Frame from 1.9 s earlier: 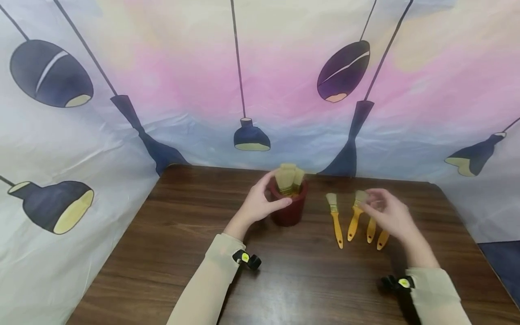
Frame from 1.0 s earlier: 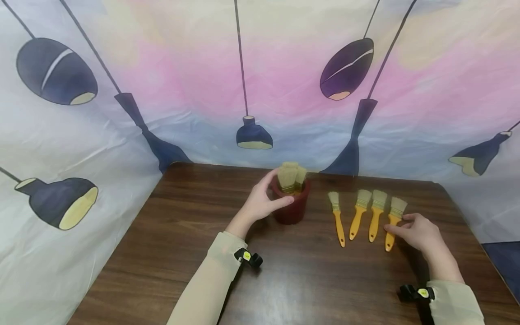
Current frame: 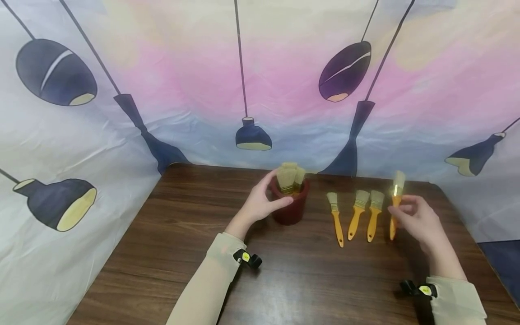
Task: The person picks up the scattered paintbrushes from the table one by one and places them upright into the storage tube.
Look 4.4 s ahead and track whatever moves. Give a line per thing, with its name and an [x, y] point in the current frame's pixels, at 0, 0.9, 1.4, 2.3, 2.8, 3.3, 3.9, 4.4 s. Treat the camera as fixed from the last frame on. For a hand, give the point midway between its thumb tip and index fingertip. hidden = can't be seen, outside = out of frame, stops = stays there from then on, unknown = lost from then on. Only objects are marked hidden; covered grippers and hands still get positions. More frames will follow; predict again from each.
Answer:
yellow-handled paintbrush: [396, 204] [316, 153] [302, 175] [297, 187] stops
yellow-handled paintbrush: [374, 215] [374, 215] [374, 215] [374, 215] [374, 215] [374, 215] [384, 217] [386, 215]
right hand: [391, 202] [307, 155] [295, 173] [307, 175] [367, 188] [377, 205] [378, 214] [382, 211]

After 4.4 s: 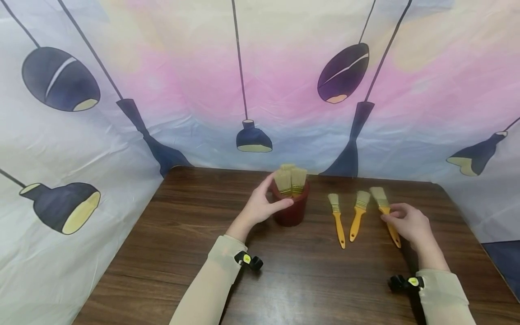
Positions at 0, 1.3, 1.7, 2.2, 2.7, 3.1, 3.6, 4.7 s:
yellow-handled paintbrush: [387, 216] [317, 161] [303, 176] [296, 188] stops
right hand: [383, 212] [311, 156] [300, 175] [296, 178] [309, 172] [344, 180] [358, 200] [359, 211]

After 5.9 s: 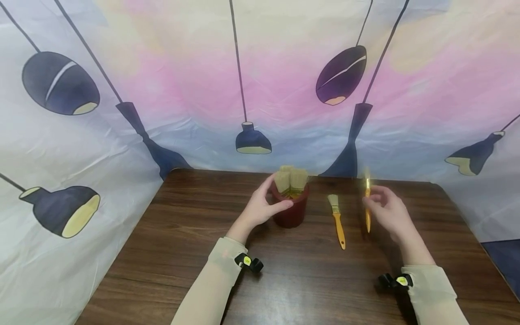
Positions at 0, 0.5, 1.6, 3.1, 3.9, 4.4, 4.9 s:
yellow-handled paintbrush: [368, 200] [351, 162] [283, 189] [289, 193] stops
narrow yellow-handled paintbrush: [337, 221] [337, 221] [337, 221] [337, 221] [349, 220] [357, 212] [348, 171]
right hand: [362, 193] [343, 161] [279, 189] [336, 204] [340, 217] [350, 208] [342, 170]

